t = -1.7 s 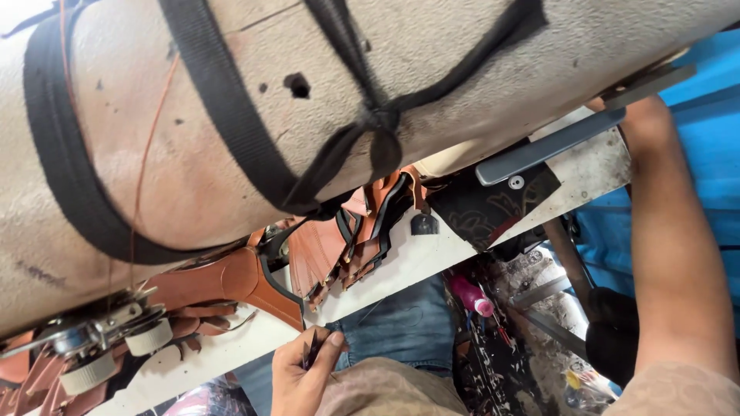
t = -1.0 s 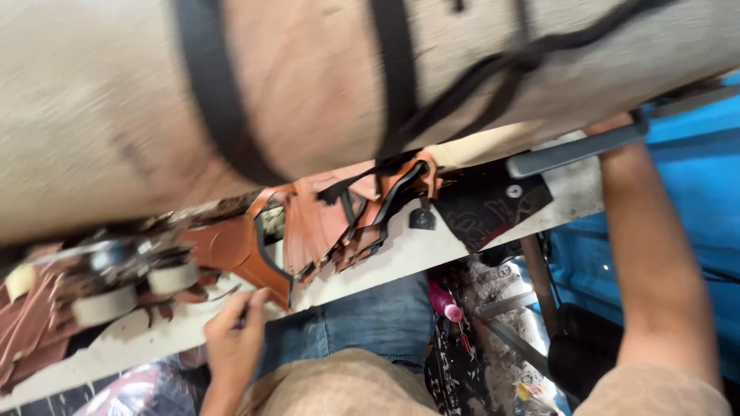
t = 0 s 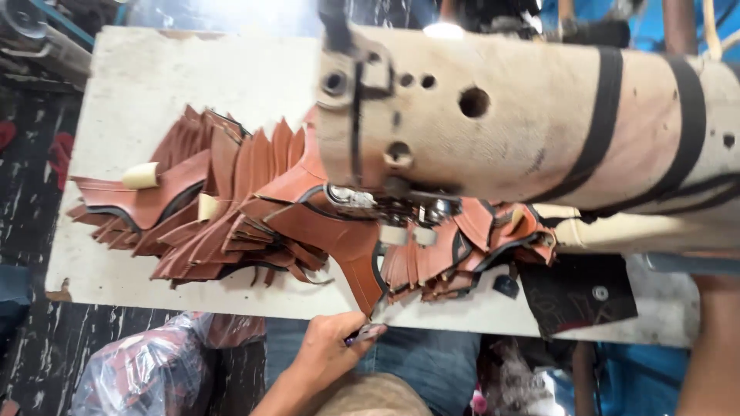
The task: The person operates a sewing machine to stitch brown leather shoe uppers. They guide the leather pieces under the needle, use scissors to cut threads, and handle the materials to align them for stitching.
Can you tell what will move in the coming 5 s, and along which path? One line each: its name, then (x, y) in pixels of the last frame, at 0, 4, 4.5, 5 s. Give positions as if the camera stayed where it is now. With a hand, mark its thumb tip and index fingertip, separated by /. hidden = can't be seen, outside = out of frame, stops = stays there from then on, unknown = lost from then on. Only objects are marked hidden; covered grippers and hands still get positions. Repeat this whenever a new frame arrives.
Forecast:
purple thread snips: (363, 335) (362, 344) (367, 338) (359, 351)
left hand: (380, 330)/(356, 335) (385, 334)/(357, 340) (387, 332)/(358, 339) (393, 348)/(356, 350)

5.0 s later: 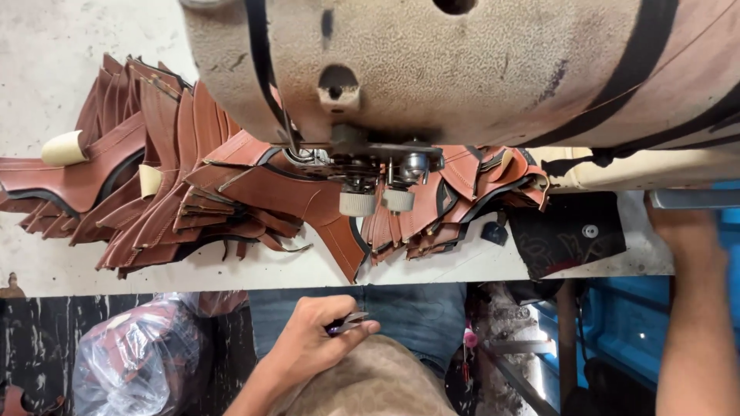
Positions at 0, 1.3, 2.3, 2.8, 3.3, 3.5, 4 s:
purple thread snips: (345, 324) (369, 324) (549, 227) stops
left hand: (378, 324)/(337, 329) (417, 369)/(443, 348) (381, 302)/(394, 304) (395, 329)/(403, 317) (353, 289)/(354, 277) (332, 259)/(329, 243) (369, 288)/(371, 274)
right hand: (649, 183)/(647, 175) (486, 335)/(474, 345) (664, 180)/(687, 158) unknown

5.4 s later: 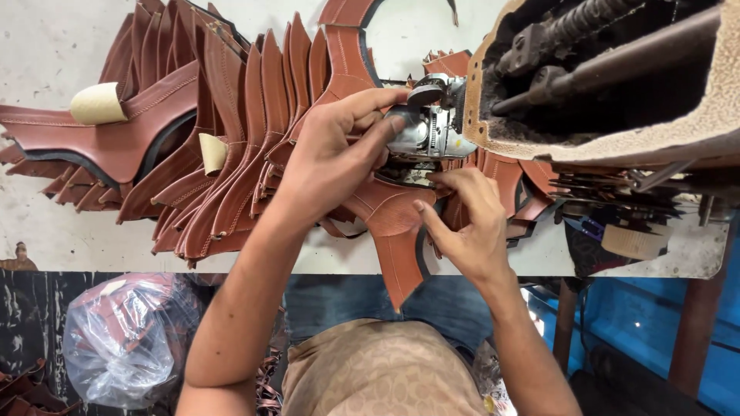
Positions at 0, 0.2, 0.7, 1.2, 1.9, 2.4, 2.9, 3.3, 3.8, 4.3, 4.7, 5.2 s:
small dark metal bobbin cover: (404, 118) (415, 126) (416, 133) (416, 142) (416, 142) (416, 142) (416, 142) (416, 142) hidden hidden hidden hidden
brown leather shoe upper: (388, 210) (388, 210) (402, 212) (396, 217) (391, 218) (388, 221) (386, 251) (375, 261) (394, 141) (383, 128) (379, 125) (381, 121)
left hand: (399, 122)/(407, 90) (406, 134)/(408, 92) (449, 86)/(460, 57) (408, 242)/(405, 215) (380, 244)/(379, 240) (390, 240)/(390, 219) (378, 261)/(380, 250) (373, 280)/(376, 250) (409, 134)/(428, 97) (411, 112)/(427, 95) (404, 108)/(425, 95) (407, 106)/(421, 82)
right hand: (421, 204)/(441, 177) (434, 208)/(440, 181) (448, 212)/(446, 185) (440, 227)/(438, 197) (435, 221)/(446, 186) (458, 213)/(472, 181) (436, 234)/(410, 217) (457, 208)/(432, 199) (547, 166)/(527, 145) (457, 158)/(460, 140) (452, 157)/(452, 144) (454, 155)/(460, 144)

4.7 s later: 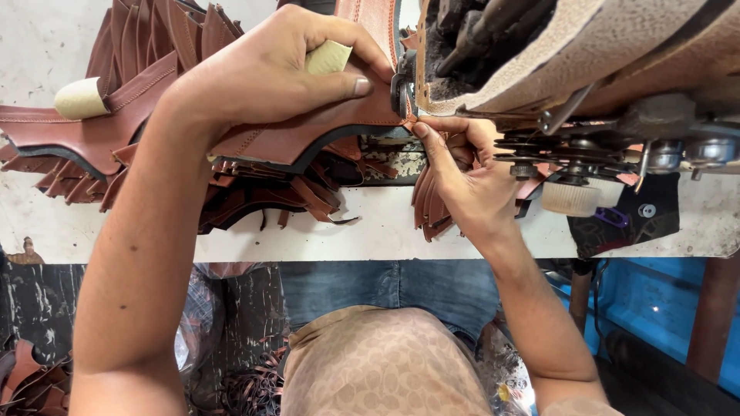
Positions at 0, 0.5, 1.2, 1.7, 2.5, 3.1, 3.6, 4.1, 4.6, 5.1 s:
brown leather shoe upper: (358, 110) (359, 106) (356, 104) (358, 108) (370, 101) (369, 110) (369, 110) (365, 111) (367, 114) (363, 131)
left hand: (364, 86)/(385, 72) (365, 83)/(378, 59) (419, 175)/(409, 176) (428, 169)/(418, 174) (389, 138)/(358, 101) (360, 96)/(369, 78) (356, 97)/(366, 85) (344, 123)/(353, 108) (356, 143)/(362, 128) (367, 168)/(371, 153)
right hand: (424, 135)/(424, 121) (425, 132)/(430, 121) (684, 295)/(681, 253) (697, 275)/(709, 254) (439, 158)/(437, 138) (438, 153)/(439, 139) (438, 146)/(439, 133) (467, 146)/(450, 123) (482, 161)/(518, 130) (416, 163)/(417, 140)

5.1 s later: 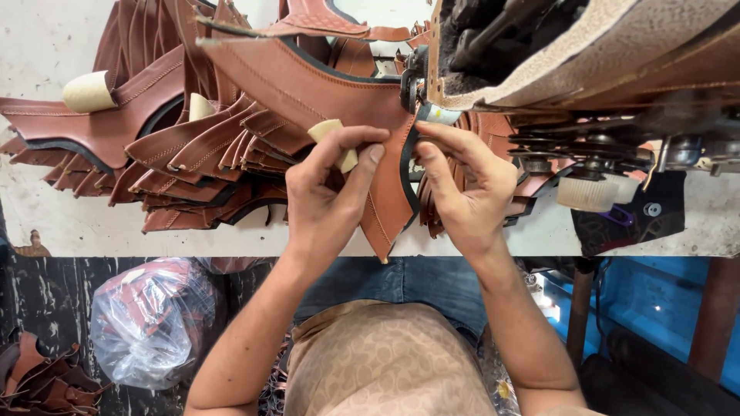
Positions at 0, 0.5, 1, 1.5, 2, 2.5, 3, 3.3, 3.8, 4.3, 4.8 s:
brown leather shoe upper: (372, 116) (373, 118) (368, 109) (366, 94) (377, 74) (385, 51) (391, 37) (403, 12) stops
brown leather shoe upper: hidden hidden hidden hidden hidden hidden hidden hidden (517, 213) (404, 198) (412, 175)
stack of brown leather uppers: (220, 139) (220, 139) (220, 139) (220, 139) (220, 139) (220, 139) (220, 139) (220, 139) (225, 145) (200, 125) (200, 125)
left hand: (376, 150)/(381, 135) (389, 170)/(386, 133) (394, 175)/(381, 122) (404, 179)/(368, 115) (407, 198)/(347, 136) (384, 173)/(348, 104) (380, 140)/(359, 61) (376, 116)/(363, 41) (313, 149)/(328, 119) (400, 194)/(363, 136) (398, 161)/(391, 102)
right hand: (425, 147)/(428, 123) (424, 144)/(424, 123) (423, 143)/(419, 124) (426, 144)/(424, 126) (425, 145)/(422, 129) (425, 145)/(421, 128) (425, 143)/(415, 130) (481, 130)/(477, 114) (514, 155)/(532, 152) (428, 192)/(439, 167) (428, 139)/(425, 118)

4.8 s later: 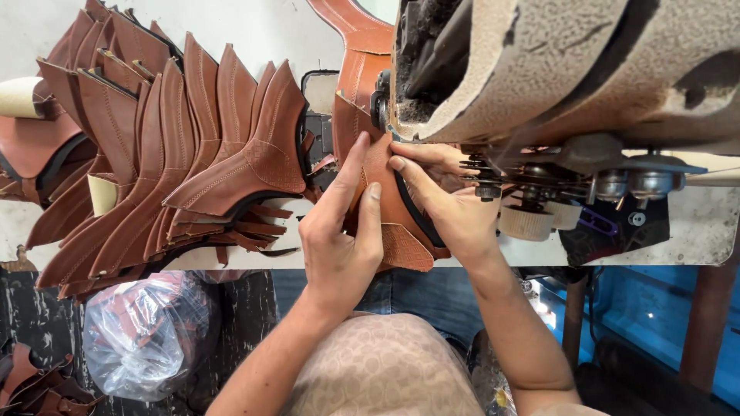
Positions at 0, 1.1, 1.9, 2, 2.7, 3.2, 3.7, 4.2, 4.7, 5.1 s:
brown leather shoe upper: (387, 202) (374, 177) (363, 127) (370, 118) (352, 133) (350, 125) (362, 76) (375, 10) (369, 7) (369, 7)
left hand: (372, 190)/(360, 135) (351, 182)/(353, 165) (354, 101)/(362, 77) (361, 92)/(363, 69) (343, 162)/(339, 151) (363, 165)/(351, 134) (376, 191)/(329, 132) (352, 140)/(332, 79) (367, 202)/(340, 150) (361, 173)/(346, 122)
right hand: (403, 165)/(400, 144) (405, 162)/(398, 146) (403, 159)/(398, 145) (404, 168)/(400, 157) (445, 161)/(443, 132) (406, 161)/(402, 141) (409, 160)/(404, 143) (490, 177)/(490, 158) (407, 194)/(422, 150) (400, 161)/(396, 139)

